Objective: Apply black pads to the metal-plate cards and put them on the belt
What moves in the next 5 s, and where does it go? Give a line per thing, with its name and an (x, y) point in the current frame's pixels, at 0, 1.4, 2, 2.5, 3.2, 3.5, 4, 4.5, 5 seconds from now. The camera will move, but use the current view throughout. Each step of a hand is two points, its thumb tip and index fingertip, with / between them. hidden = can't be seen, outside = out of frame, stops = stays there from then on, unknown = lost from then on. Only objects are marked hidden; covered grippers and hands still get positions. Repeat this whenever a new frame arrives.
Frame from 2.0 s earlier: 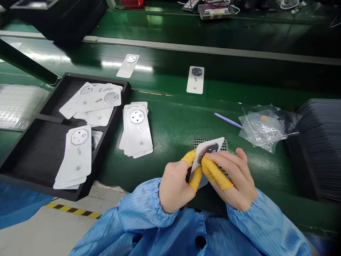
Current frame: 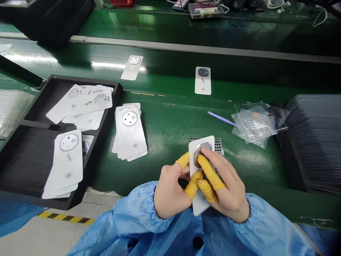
white card with metal plate: (202, 174) (202, 176) (199, 179) (150, 144) (133, 130) stops
white card with metal plate: (203, 80) (203, 80) (203, 80) (224, 78) (185, 113) (158, 147) (192, 172) (188, 167) (182, 161)
clear sheet of black pads: (208, 154) (208, 154) (208, 154) (208, 154) (208, 154) (208, 154) (201, 155) (200, 153) (199, 151)
left hand: (198, 179)/(205, 170) (201, 172)/(202, 156) (200, 163)/(203, 168) (147, 130)/(147, 131) (174, 131)/(152, 112) (162, 144)/(163, 132) (198, 161)/(198, 159) (191, 163)/(192, 166) (186, 161)/(186, 151)
right hand: (200, 185)/(198, 163) (213, 165)/(225, 148) (211, 163)/(221, 144) (208, 102)/(221, 84) (190, 121)/(192, 110) (207, 165)/(203, 158) (208, 167)/(206, 161) (199, 163)/(196, 156) (201, 157)/(198, 153)

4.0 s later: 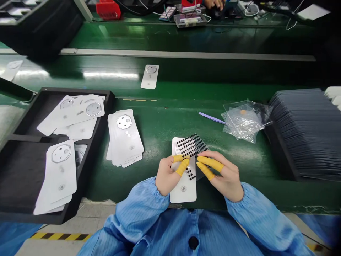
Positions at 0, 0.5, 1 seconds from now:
white card with metal plate: (183, 171) (180, 167) (174, 162)
left hand: (191, 160)/(192, 159) (185, 164)/(187, 167) (180, 162)/(180, 152)
right hand: (201, 166)/(198, 159) (193, 163)/(189, 156) (195, 156)/(191, 153)

